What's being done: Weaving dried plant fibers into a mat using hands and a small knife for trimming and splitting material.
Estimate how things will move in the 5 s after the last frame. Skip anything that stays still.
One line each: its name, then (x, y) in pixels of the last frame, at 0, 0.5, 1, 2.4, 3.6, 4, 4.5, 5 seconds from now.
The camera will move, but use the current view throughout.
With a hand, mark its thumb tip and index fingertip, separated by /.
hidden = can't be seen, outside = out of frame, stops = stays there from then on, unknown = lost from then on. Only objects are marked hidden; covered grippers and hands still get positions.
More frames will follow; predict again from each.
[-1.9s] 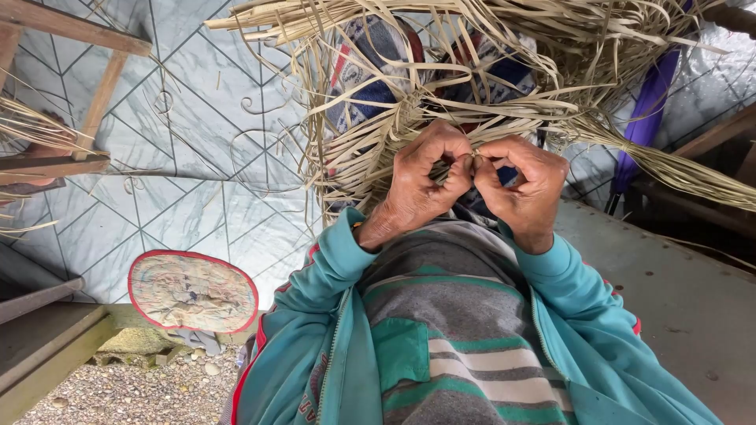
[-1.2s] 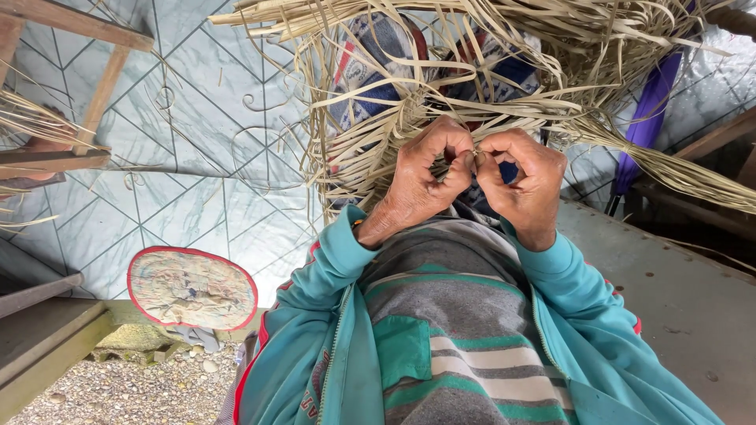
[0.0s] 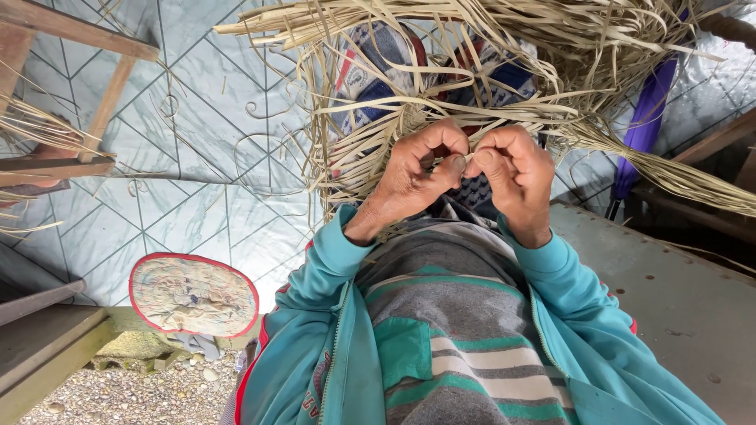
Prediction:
long dried fiber strip: (469, 157) (473, 149) (470, 141) (477, 142) (473, 144) (482, 141) (491, 125) (521, 110)
left hand: (462, 155)/(464, 162) (470, 150)/(469, 162) (459, 141)/(463, 127) (461, 142)/(470, 161) (455, 159)/(445, 180) (438, 168)/(429, 186) (402, 161)/(401, 167) (357, 138)/(353, 146)
right hand: (483, 149)/(479, 156) (480, 145)/(476, 152) (485, 134)/(479, 137) (499, 122)/(487, 130) (499, 128)/(490, 129) (549, 111)/(536, 117) (621, 95)/(607, 101) outside/(737, 93)

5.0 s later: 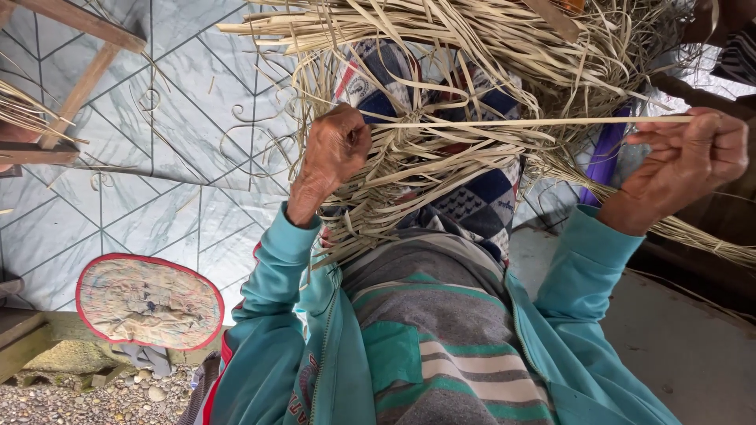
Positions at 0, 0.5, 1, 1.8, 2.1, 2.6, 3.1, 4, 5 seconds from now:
long dried fiber strip: (520, 122) (519, 106) (507, 145) (438, 86) (467, 58) (475, 98) (517, 154) (462, 120) (405, 128)
left hand: (361, 136)/(358, 143) (283, 106)/(287, 112) (466, 151)/(486, 150) (306, 11)/(318, 9) outside (449, 123)/(462, 125) (458, 158)/(471, 161) (191, 141)/(188, 135) (76, 195)/(84, 196)
right hand: (716, 116)/(699, 123) outside (539, 163)/(528, 171) (591, 148)/(581, 158) (703, 118)/(715, 114) (503, 113)/(467, 96) (516, 119)/(517, 127) (653, 59)/(648, 63) (664, 64)/(653, 71)

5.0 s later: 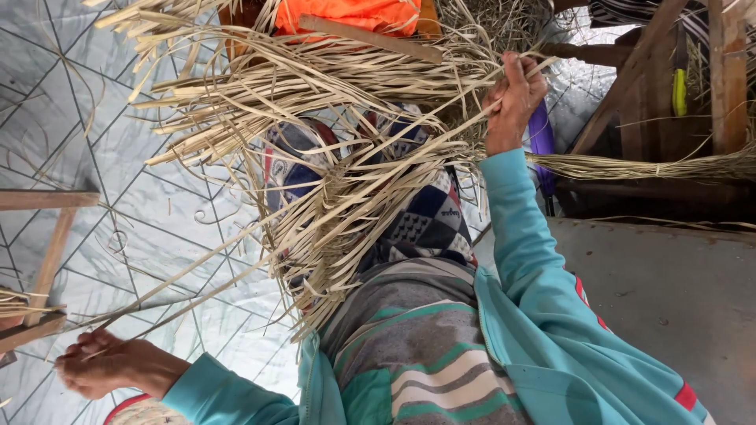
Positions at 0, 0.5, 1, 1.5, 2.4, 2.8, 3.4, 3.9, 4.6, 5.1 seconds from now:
long dried fiber strip: (325, 189) (279, 242) (279, 248) (413, 126) (282, 153) (327, 180) (272, 183) (347, 177) (266, 222) (340, 201)
left hand: (56, 360)/(64, 357) (39, 322)/(53, 316) outside (223, 251)/(210, 241) (293, 206)/(291, 196) (333, 189)/(324, 177) (87, 251)/(98, 256) (338, 180)/(342, 192) (78, 235)/(82, 231) (323, 203)/(329, 195)
right hand: (513, 57)/(509, 64) (458, 90)/(450, 92) (527, 52)/(518, 52) (591, 30)/(595, 32) (344, 95)/(339, 83) (332, 164)/(335, 165) (437, 122)/(440, 125) (360, 175)/(359, 179) (376, 204)/(374, 204) (358, 185)/(361, 191)

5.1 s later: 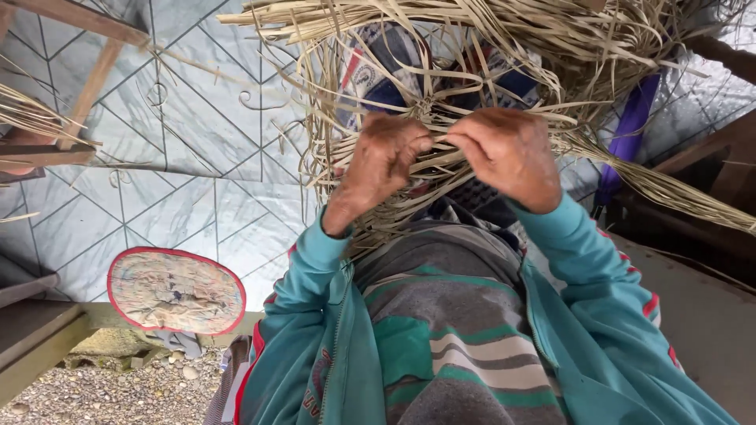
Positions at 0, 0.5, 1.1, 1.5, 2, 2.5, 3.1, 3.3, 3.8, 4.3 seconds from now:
long dried fiber strip: (435, 139) (411, 107) (423, 102) (424, 101) (409, 98) (412, 91) (436, 97) (442, 100) hidden hidden
partly woven fiber mat: (402, 183) (402, 183) (402, 183) (395, 169) (387, 165) (387, 169) (389, 173) (392, 175) (383, 185) (368, 217)
left hand: (417, 135)/(429, 129) (259, 124)/(266, 126) (356, 101)/(362, 104) (422, 103)/(409, 112) (400, 111)/(399, 112) (400, 99)/(397, 107) (420, 100)/(422, 95) (433, 105)/(426, 103) (435, 104)/(437, 98) (434, 112)/(430, 111)
right hand: (460, 128)/(459, 136) (539, 96)/(543, 99) (484, 96)/(485, 99) (441, 98)/(441, 98) (424, 93)/(423, 80) (429, 89)/(423, 88) (449, 73)/(450, 66) (438, 57)/(444, 62) (415, 51)/(419, 66) outside/(385, 4)

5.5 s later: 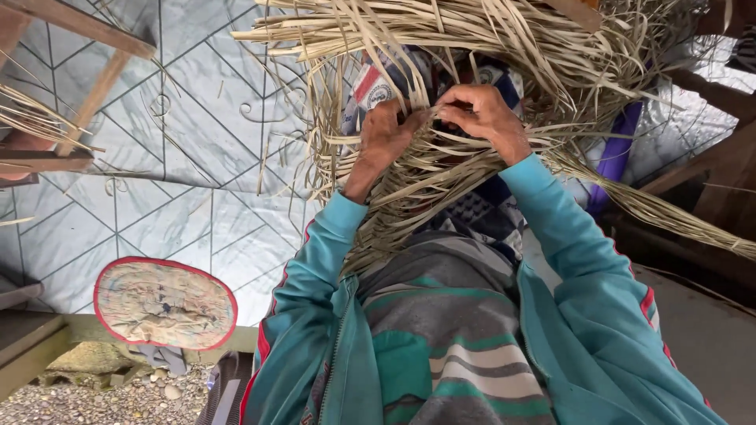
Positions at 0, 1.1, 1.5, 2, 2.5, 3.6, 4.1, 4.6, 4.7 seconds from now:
partly woven fiber mat: (399, 183) (401, 202) (402, 198) (405, 199) (411, 208) (411, 201) (406, 168) stops
long dried fiber strip: hidden hidden hidden hidden hidden (520, 131) (564, 111) (561, 97) (558, 101)
left hand: (422, 110)/(424, 111) (411, 132)/(404, 138) (402, 129)/(397, 134) (407, 129)/(400, 135) (407, 129)/(401, 134) (429, 135)/(419, 145) (527, 238)/(524, 235) (521, 221)/(517, 215) (520, 223)/(514, 218)
right hand: (442, 110)/(437, 107) (458, 174)/(463, 178) (474, 183)/(476, 175) (499, 162)/(505, 164) (511, 183)/(513, 184) (525, 144)/(524, 139) (565, 125)/(567, 115) (559, 101)/(559, 95) (555, 108)/(553, 102)

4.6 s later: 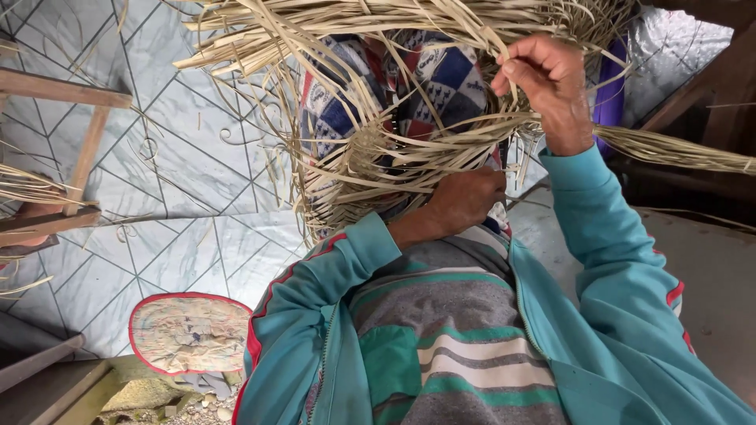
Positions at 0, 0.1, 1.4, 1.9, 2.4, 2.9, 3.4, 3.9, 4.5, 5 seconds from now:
long dried fiber strip: (506, 61) (504, 66) (436, 88) (504, 72) (473, 76) (477, 72) (467, 83) (513, 22) (441, 49) (467, 85)
left hand: (501, 198)/(496, 192) (501, 200)/(495, 195) (511, 211)/(509, 214) (527, 244)/(533, 244) (502, 231)/(510, 224) (449, 148)/(448, 145) (440, 137)/(439, 140) (439, 126)/(426, 105) (426, 94)/(432, 98) (414, 129)/(419, 137)
right hand: (505, 66)/(502, 60) (502, 74)/(499, 68) (446, 111)/(451, 106) (498, 29)/(499, 35) (464, 67)/(462, 71) (482, 36)/(475, 34) outside/(493, 4) outside (481, 16)/(462, 34) (519, 31)/(494, 37)

